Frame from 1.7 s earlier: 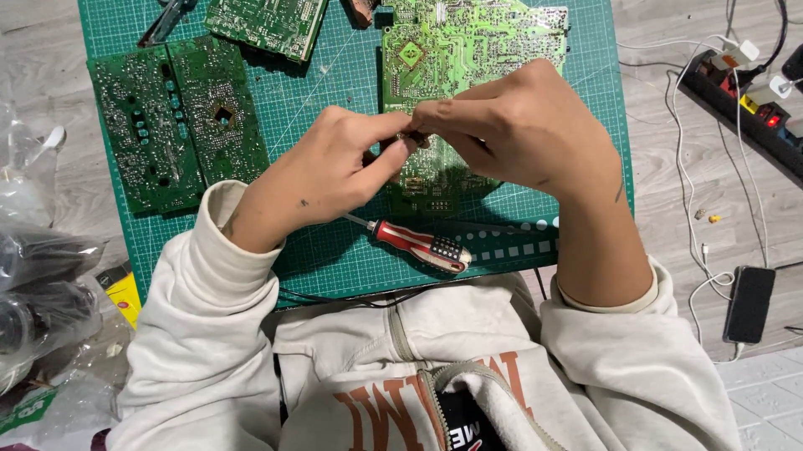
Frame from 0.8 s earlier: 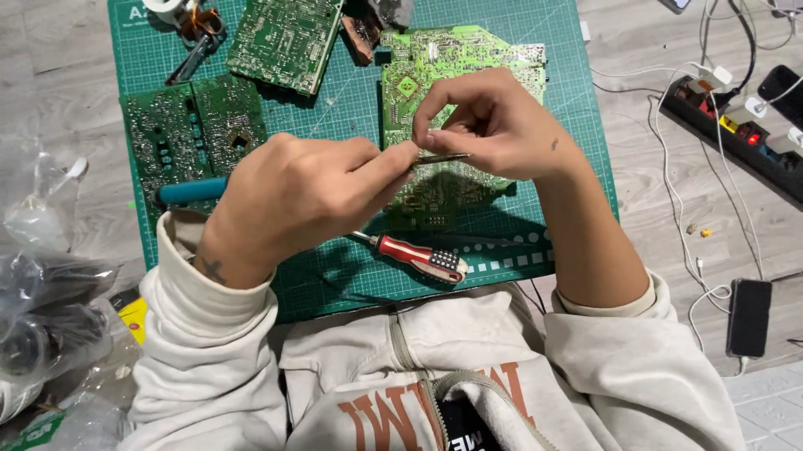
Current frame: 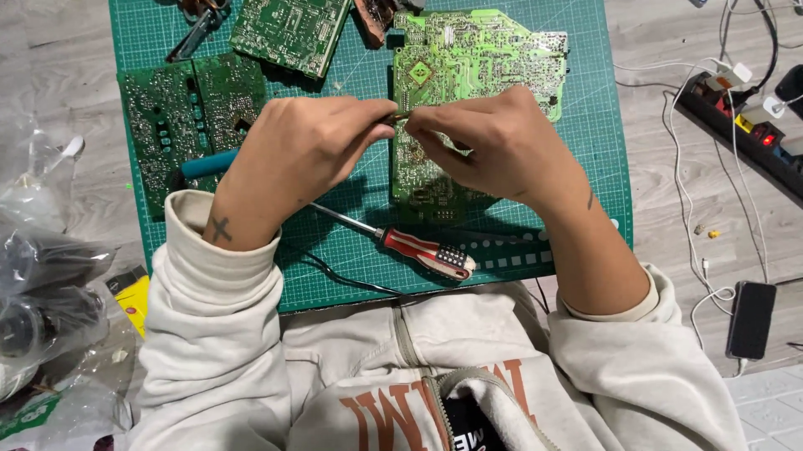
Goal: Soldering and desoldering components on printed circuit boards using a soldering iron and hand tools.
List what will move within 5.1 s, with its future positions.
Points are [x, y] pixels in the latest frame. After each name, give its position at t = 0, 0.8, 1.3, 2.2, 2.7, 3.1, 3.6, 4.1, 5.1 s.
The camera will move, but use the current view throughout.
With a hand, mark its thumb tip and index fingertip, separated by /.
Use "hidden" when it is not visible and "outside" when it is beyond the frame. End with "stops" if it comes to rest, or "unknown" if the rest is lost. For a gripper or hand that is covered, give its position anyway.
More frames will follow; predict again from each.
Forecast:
teal-handled soldering iron: [314, 138] [331, 169] [329, 166] [347, 142] [352, 144] [357, 144] [372, 164] [395, 187] [382, 171]
metal tweezers: [492, 233] [492, 233] [492, 233] [492, 233] [492, 233] [464, 233] [525, 252] [535, 212] [548, 241]
thin copper wire: [401, 125] [423, 155] [420, 155] [406, 121] [419, 118] [415, 114] hidden hidden hidden
left hand: [382, 125]/[384, 105] [418, 162]/[385, 167] [414, 166]/[381, 172] [393, 123]/[395, 100] [391, 123]/[398, 101] [395, 119]/[402, 94] [419, 139]/[425, 119] [444, 172]/[449, 146] [431, 150]/[435, 127]
right hand: [428, 133]/[412, 125] [443, 139]/[435, 134] [445, 146]/[436, 146] [435, 144]/[430, 136] [447, 114]/[441, 114] [480, 235]/[472, 228] [543, 270]/[536, 248] [526, 220]/[535, 232] [509, 244]/[522, 216]

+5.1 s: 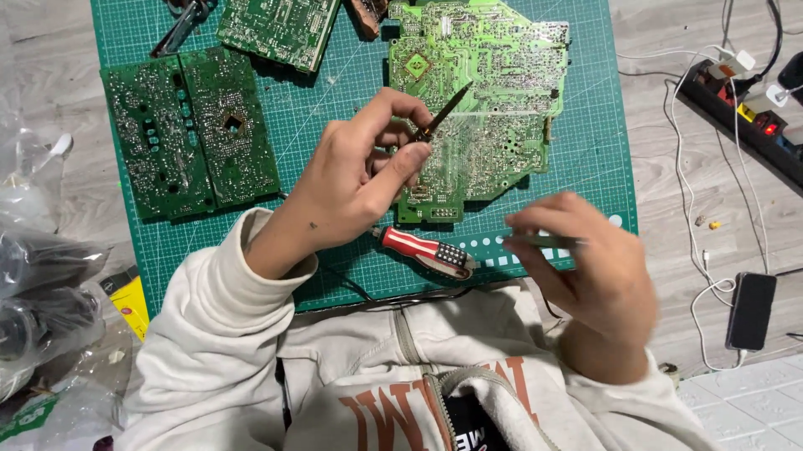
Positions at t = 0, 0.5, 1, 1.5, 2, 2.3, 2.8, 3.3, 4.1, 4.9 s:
teal-handled soldering iron: [373, 173] [365, 159] [345, 139] [344, 143] [356, 150] [363, 162] [380, 168] [383, 171] [394, 213] [361, 153]
flag-pattern screwdriver: [390, 237] [390, 237] [499, 257] [741, 22] hidden hidden hidden hidden hidden hidden
metal tweezers: [547, 242] [525, 239] [509, 237] stops
thin copper wire: hidden [421, 121] [383, 83] [390, 86] [405, 105] hidden hidden hidden hidden hidden
left hand: [424, 150]/[427, 127] [405, 130]/[415, 107] [371, 97]/[375, 72] [370, 98]/[374, 76] [380, 108]/[393, 90] [403, 138]/[413, 115] [418, 152]/[425, 125] [427, 155]/[430, 133] [439, 199]/[454, 176] [399, 142]/[412, 121]
right hand: [506, 245]/[520, 218] [449, 271]/[455, 230] [568, 294]/[540, 248] [741, 60]/[749, 51] [571, 122]/[568, 111] [724, 20]/[706, 29] [452, 159]/[450, 141] [479, 200]/[459, 165] [462, 151]/[458, 127] [461, 164]/[432, 136]

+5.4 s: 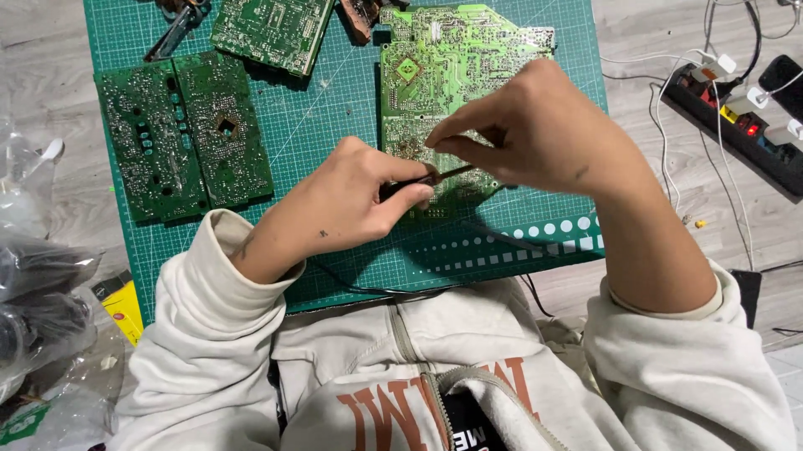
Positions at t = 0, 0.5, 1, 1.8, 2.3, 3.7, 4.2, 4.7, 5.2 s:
teal-handled soldering iron: [381, 193] [366, 179] [358, 164] [354, 162] [360, 161] [363, 169] [342, 151] [339, 147] [348, 145]
left hand: [421, 191]/[424, 190] [407, 173]/[420, 133] [397, 157]/[407, 130] [390, 148]/[395, 127] [384, 147]/[396, 130] [405, 159]/[408, 136] [381, 128]/[386, 105] [370, 123]/[375, 103] [372, 113]/[380, 97]
right hand: [455, 145]/[438, 136] [432, 150]/[439, 144] [431, 145]/[445, 135] [441, 166]/[429, 161] [442, 162]/[431, 152] [436, 113]/[432, 102] [439, 124]/[424, 117] [434, 138]/[426, 132] [436, 138]/[431, 133]

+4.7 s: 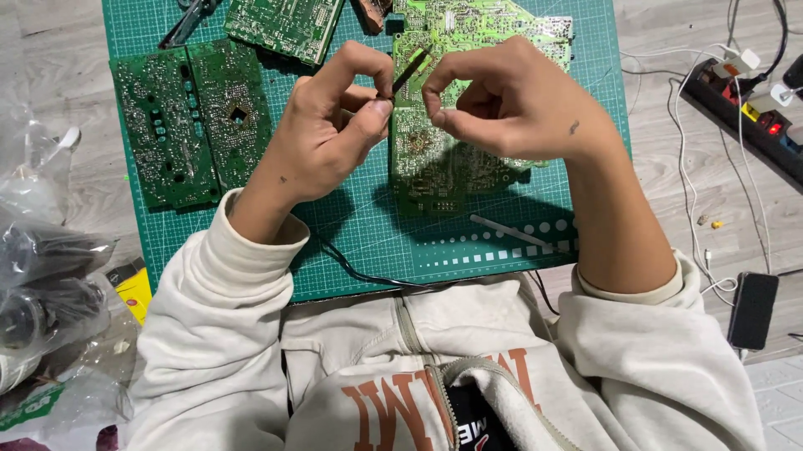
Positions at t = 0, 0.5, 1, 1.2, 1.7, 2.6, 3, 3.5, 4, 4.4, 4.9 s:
teal-handled soldering iron: [351, 135] [360, 133] [361, 133] [364, 139] [395, 172] [361, 146] [357, 140] [359, 140] [351, 137] [378, 157] [390, 164]
thin copper wire: hidden hidden hidden hidden hidden hidden hidden [391, 104] [399, 100] [422, 122] [427, 145]
left hand: [384, 111]/[389, 91] [386, 101]/[394, 85] [391, 100]/[396, 86] [395, 112]/[400, 92] [429, 163]/[426, 129] [390, 137]/[399, 110] [381, 122]/[382, 99] [376, 116]/[378, 95] [369, 99]/[372, 79] [413, 128]/[425, 115] [429, 166]/[443, 161]
right hand: [448, 128]/[439, 122] [450, 129]/[444, 123] [457, 132]/[449, 123] [450, 132]/[442, 128] [451, 119]/[435, 119] [456, 119]/[448, 109] [458, 128]/[450, 120] [453, 131]/[448, 123] [438, 140]/[441, 129] [446, 123]/[443, 125] [453, 116]/[443, 116]

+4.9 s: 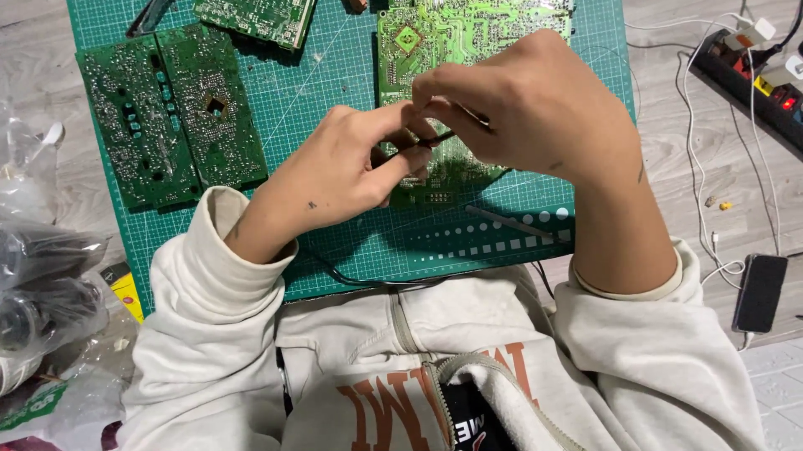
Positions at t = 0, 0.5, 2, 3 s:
teal-handled soldering iron: [374, 157] [371, 164] [337, 142] [382, 159]
thin copper wire: [413, 135] hidden [382, 90] [417, 135]
left hand: [416, 158]/[431, 152] [413, 161]/[417, 136] [353, 97]/[355, 70] [417, 161]/[443, 130]
right hand: [439, 103]/[429, 104] [448, 108]/[439, 101] [441, 131]/[441, 129] [437, 110]/[441, 111]

